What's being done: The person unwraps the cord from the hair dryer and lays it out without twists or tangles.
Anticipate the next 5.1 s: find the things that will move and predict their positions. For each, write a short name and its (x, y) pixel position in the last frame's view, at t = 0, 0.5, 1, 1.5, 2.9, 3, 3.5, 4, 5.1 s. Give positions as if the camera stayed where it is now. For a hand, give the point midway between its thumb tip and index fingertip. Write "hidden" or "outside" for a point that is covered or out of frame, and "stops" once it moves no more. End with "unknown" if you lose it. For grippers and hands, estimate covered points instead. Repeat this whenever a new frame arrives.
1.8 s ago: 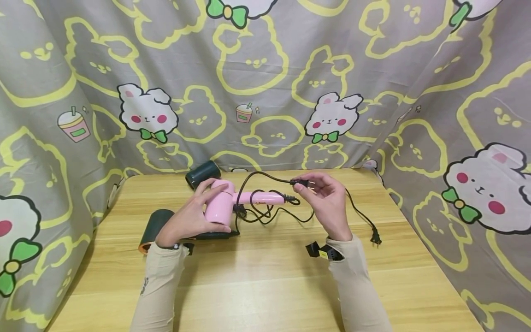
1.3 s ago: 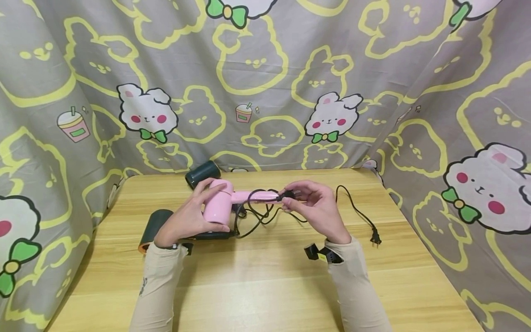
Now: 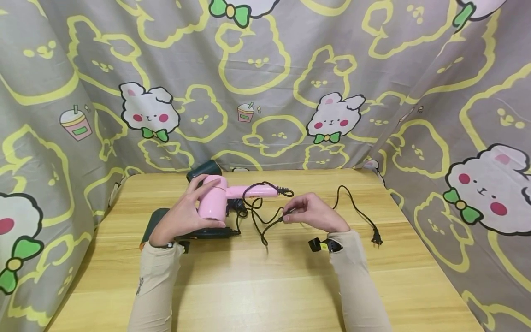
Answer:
left hand: (222, 204) (223, 204) (229, 208) (232, 210) (232, 209) (232, 209) (228, 207) (224, 204) (221, 204)
right hand: (283, 218) (289, 206) (297, 189) (311, 177) (311, 191) (309, 194) (292, 206) (281, 212) (293, 200)

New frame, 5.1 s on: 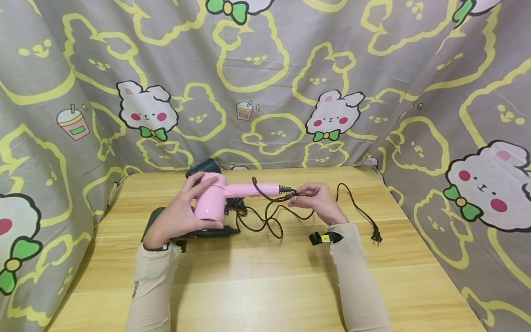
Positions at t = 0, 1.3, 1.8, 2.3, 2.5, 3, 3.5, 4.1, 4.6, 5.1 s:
pink hair dryer with black cord: (222, 195) (237, 217) (211, 232) (187, 250) (183, 257) (168, 269) (159, 269) (157, 265) (156, 261) (155, 259)
left hand: (220, 203) (239, 228) (211, 242) (188, 261) (184, 269) (170, 280) (160, 280) (157, 275) (154, 272) (154, 270)
right hand: (292, 198) (342, 164) (392, 155) (418, 170) (424, 181) (427, 204) (411, 228) (392, 243) (384, 241) (384, 241)

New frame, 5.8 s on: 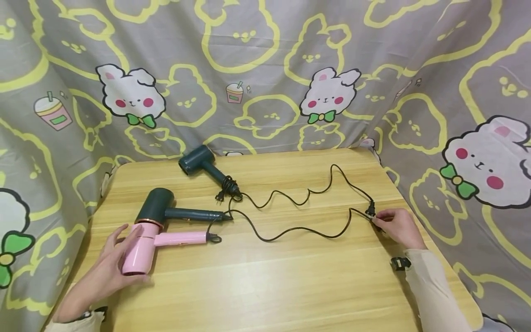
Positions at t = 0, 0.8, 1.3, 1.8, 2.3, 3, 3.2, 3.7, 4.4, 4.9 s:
pink hair dryer with black cord: (151, 243) (135, 244) stops
dark green hair dryer with black cord: (205, 164) (205, 164) (205, 164) (203, 166) (201, 169) (204, 170) (206, 171) (209, 172) (214, 181) (215, 186)
left hand: (144, 253) (165, 169) (173, 154) (174, 153) (172, 162) (180, 169) (185, 170) (187, 168) (197, 175) (212, 188)
right hand: (377, 218) (285, 174) (242, 182) (231, 189) (236, 187) (243, 175) (247, 173) (256, 166) (271, 168) (272, 173)

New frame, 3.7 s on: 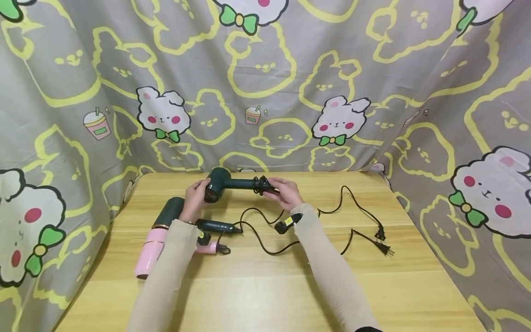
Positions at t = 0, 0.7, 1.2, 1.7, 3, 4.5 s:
dark green hair dryer with black cord: (226, 184) (231, 192) (231, 197) (229, 197) (228, 197) (235, 202)
left hand: (206, 178) (216, 185) (229, 198) (229, 200) (227, 201) (235, 206)
right hand: (269, 180) (284, 183) (285, 187) (282, 189) (287, 185) (297, 185)

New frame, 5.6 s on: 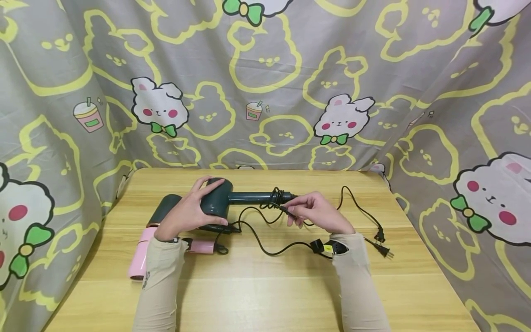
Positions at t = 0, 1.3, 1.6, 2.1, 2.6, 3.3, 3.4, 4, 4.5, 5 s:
right hand: (286, 209) (288, 219) (294, 209) (302, 190) (307, 184) (303, 186) (301, 189) (297, 211) (296, 216) (294, 216)

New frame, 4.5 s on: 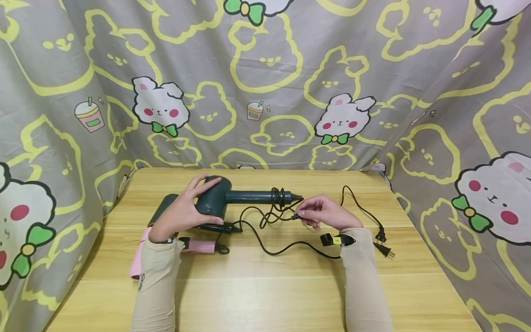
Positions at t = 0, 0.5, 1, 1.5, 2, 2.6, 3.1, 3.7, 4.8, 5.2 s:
dark green hair dryer with black cord: (223, 196) (225, 197) (229, 198) (231, 200) (233, 201) (230, 200) (228, 199) (228, 197) (223, 192) (225, 193)
left hand: (221, 201) (223, 202) (226, 203) (229, 205) (231, 206) (229, 204) (227, 202) (226, 200) stops
right hand: (297, 215) (295, 215) (300, 205) (302, 191) (308, 182) (312, 179) (314, 181) (304, 199) (291, 216) (291, 211)

